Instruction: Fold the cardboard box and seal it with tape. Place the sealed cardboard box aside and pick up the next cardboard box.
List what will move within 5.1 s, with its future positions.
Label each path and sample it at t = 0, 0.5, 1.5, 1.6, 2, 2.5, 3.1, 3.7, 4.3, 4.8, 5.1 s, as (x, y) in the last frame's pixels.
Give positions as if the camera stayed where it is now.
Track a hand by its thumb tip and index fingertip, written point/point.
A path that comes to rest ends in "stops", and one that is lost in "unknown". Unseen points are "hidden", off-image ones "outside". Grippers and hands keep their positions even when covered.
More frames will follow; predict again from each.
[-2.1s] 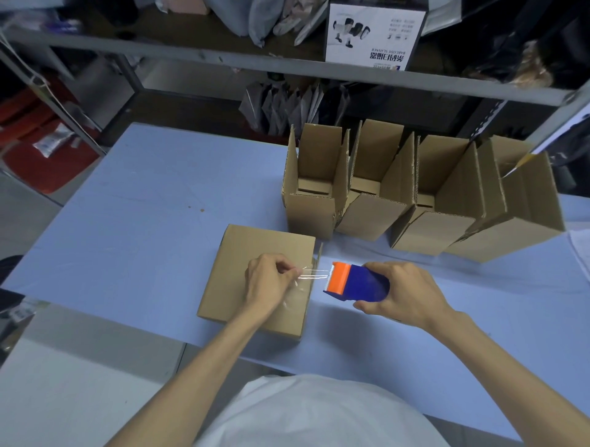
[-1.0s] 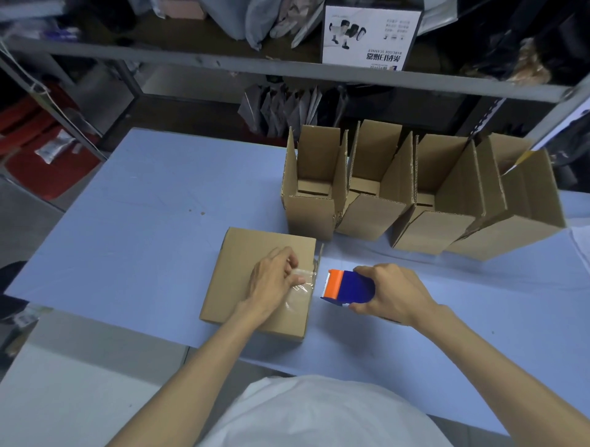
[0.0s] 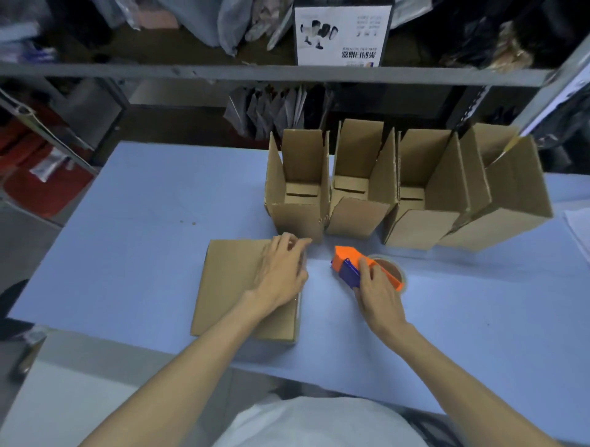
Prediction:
brown cardboard box: (247, 288) (268, 284) (286, 294) (287, 291) (284, 287) (284, 287) (284, 286) (328, 304) outside outside (563, 196)
orange and blue tape dispenser: (365, 270) (362, 277) (373, 281) stops
left hand: (304, 267)/(306, 239) (266, 229)/(260, 232) (260, 270)/(233, 258) (260, 264)/(227, 249) (280, 261)/(277, 261) (274, 256)/(273, 252) (272, 271)/(274, 241) (296, 275)/(290, 281) (571, 276)/(588, 242) outside (575, 181)/(569, 168)
right hand: (361, 284)/(363, 258) (343, 282)/(339, 277) (300, 272)/(328, 242) (310, 265)/(329, 237) (287, 274)/(281, 263) (287, 264)/(285, 249) (287, 285)/(284, 245) (372, 295)/(393, 250) outside outside outside

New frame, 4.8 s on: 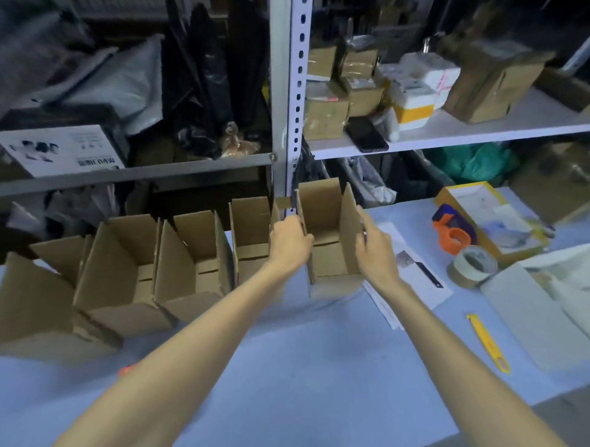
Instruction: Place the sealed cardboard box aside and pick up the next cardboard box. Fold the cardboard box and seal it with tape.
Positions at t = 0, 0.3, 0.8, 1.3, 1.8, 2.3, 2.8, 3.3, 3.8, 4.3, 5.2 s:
brown cardboard box: (330, 241) (317, 240) (313, 245) (312, 246) (257, 276) (139, 339) stops
brown cardboard box: (255, 238) (255, 238) (259, 243) (258, 261) (246, 321) (156, 431) outside outside outside outside outside
orange and blue tape dispenser: (127, 371) (127, 371) (127, 371) (127, 371) (127, 371) (127, 371) (127, 371) (127, 371) (127, 371) (148, 388) outside
left hand: (308, 234)/(302, 226) (298, 237)/(295, 226) (274, 258)/(272, 251) (257, 257)/(259, 254) (233, 257)/(233, 246) (149, 356)/(124, 335) outside (46, 405)/(56, 386) (51, 421)/(46, 393) (60, 440)/(39, 400) (25, 438)/outside
right hand: (365, 236)/(357, 205) (347, 236)/(341, 208) (333, 237)/(336, 215) (326, 235)/(337, 212) (229, 240)/(223, 210) (140, 307)/(170, 333) (44, 374)/(37, 377) (32, 412)/(43, 415) outside (149, 411)/(165, 380) outside/(77, 438)

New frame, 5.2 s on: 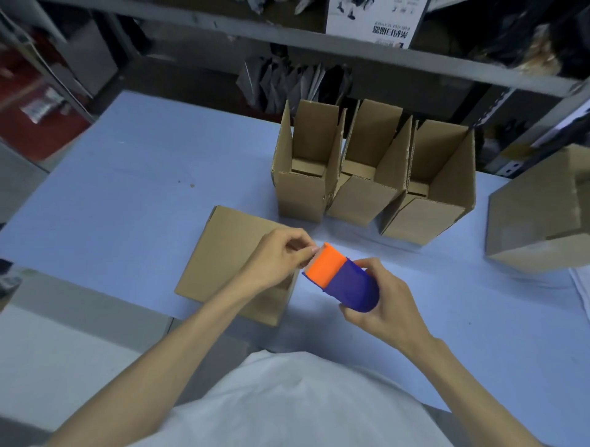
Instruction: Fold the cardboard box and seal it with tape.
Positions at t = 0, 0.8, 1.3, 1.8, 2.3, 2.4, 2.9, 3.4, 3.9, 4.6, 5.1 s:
brown cardboard box: (240, 265) (241, 265) (243, 264) (245, 263) (241, 267) (241, 266) (251, 270) stops
orange and blue tape dispenser: (342, 278) (343, 289) (333, 294) (328, 296) (326, 295) (333, 290) (359, 284) (354, 286) (336, 276) (355, 249) (351, 249)
left hand: (314, 248)/(312, 257) (276, 258)/(275, 266) (281, 273)/(271, 277) (283, 273)/(254, 264) (280, 279)/(278, 266) (280, 290)/(292, 285) (298, 251)/(305, 251) (323, 266)/(327, 277) (290, 262)/(298, 269) (266, 244)/(265, 250) (262, 245)/(262, 250)
right hand: (342, 308)/(352, 269) (338, 316)/(353, 284) (331, 315)/(339, 285) (327, 315)/(336, 286) (331, 310)/(340, 295) (335, 307)/(349, 292) (355, 308)/(361, 263) (347, 316)/(354, 260) (335, 306)/(332, 258) (357, 268)/(354, 231) (354, 268)/(350, 231)

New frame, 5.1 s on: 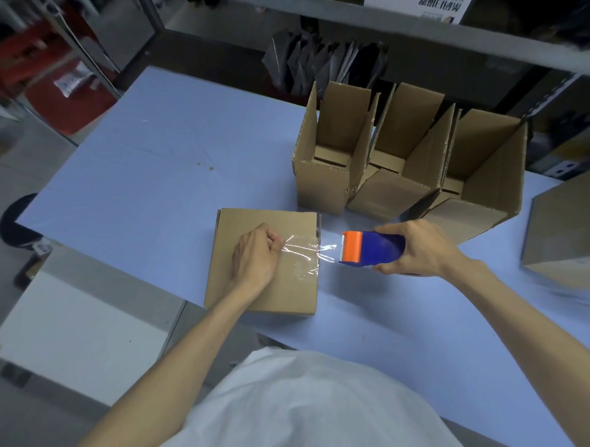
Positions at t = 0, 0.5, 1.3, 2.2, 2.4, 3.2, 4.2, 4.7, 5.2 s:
brown cardboard box: (264, 261) (268, 260) (265, 261) (316, 254) (318, 257) (301, 293) (304, 297) (363, 289) (404, 289)
orange and blue tape dispenser: (372, 248) (350, 250) (375, 249) hidden hidden (397, 270) stops
left hand: (278, 237)/(278, 243) (289, 239)/(286, 233) (325, 237)/(326, 211) (307, 243)/(293, 230) (303, 245)/(295, 235) (313, 246)/(296, 213) (308, 249)/(295, 204) (325, 244)/(313, 249) (364, 226)/(368, 202)
right hand: (373, 269)/(372, 228) (349, 266)/(354, 238) (378, 268)/(372, 233) (329, 253)/(375, 216) (326, 242)/(376, 215) (316, 255)/(320, 244) (316, 262)/(323, 243) (413, 244)/(421, 229) (441, 269)/(430, 246)

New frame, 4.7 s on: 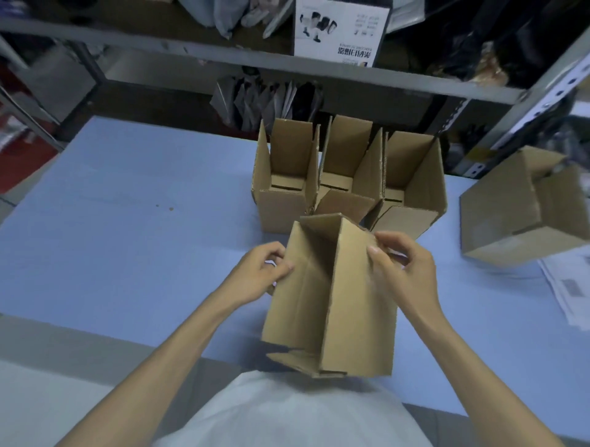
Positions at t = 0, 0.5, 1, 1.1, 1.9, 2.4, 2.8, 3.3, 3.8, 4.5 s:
brown cardboard box: (332, 297) (363, 287) (298, 296) (285, 307) (260, 290) (244, 273) (233, 272) (223, 274) stops
orange and blue tape dispenser: (357, 273) (357, 273) (357, 273) (357, 273) (357, 273) (357, 273) (339, 256) (353, 268) (326, 301) (307, 298)
left hand: (293, 262)/(282, 269) (323, 239)/(323, 219) (313, 263)/(296, 259) (296, 253)/(282, 254) (274, 241)/(268, 244) (295, 269)/(282, 241) (282, 276)/(269, 239) (305, 265)/(320, 260) (286, 284)/(292, 286) (261, 279)/(262, 282)
right hand: (368, 249)/(372, 235) (392, 266)/(380, 248) (362, 234)/(350, 236) (347, 261)/(349, 237) (308, 273)/(308, 275) (319, 281)/(319, 270) (331, 279)/(344, 261) (352, 298)/(358, 283) (334, 324)/(332, 286) (314, 317)/(324, 287)

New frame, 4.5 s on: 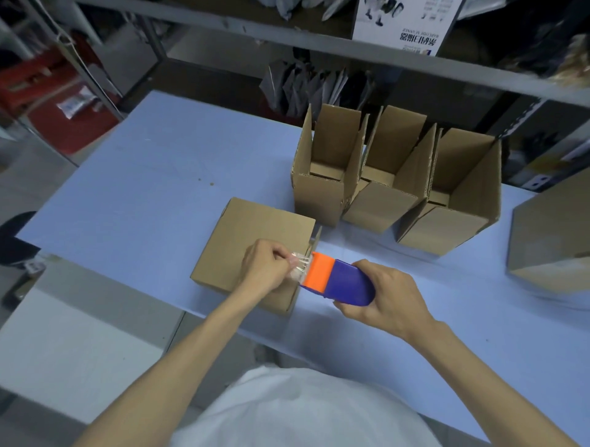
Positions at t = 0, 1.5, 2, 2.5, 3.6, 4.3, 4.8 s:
orange and blue tape dispenser: (338, 280) (338, 275) (343, 284) (364, 258) (331, 240) (331, 227) (367, 246)
left hand: (289, 261)/(289, 264) (291, 265)/(271, 258) (294, 271)/(294, 266) (299, 250)/(310, 248) (306, 260)/(311, 261) (287, 259)/(304, 261) (284, 247)/(287, 249)
right hand: (338, 307)/(352, 279) (333, 301)/(345, 273) (338, 294)/(344, 285) (344, 297)/(358, 259) (336, 304)/(349, 253) (330, 294)/(342, 251) (356, 292)/(367, 261)

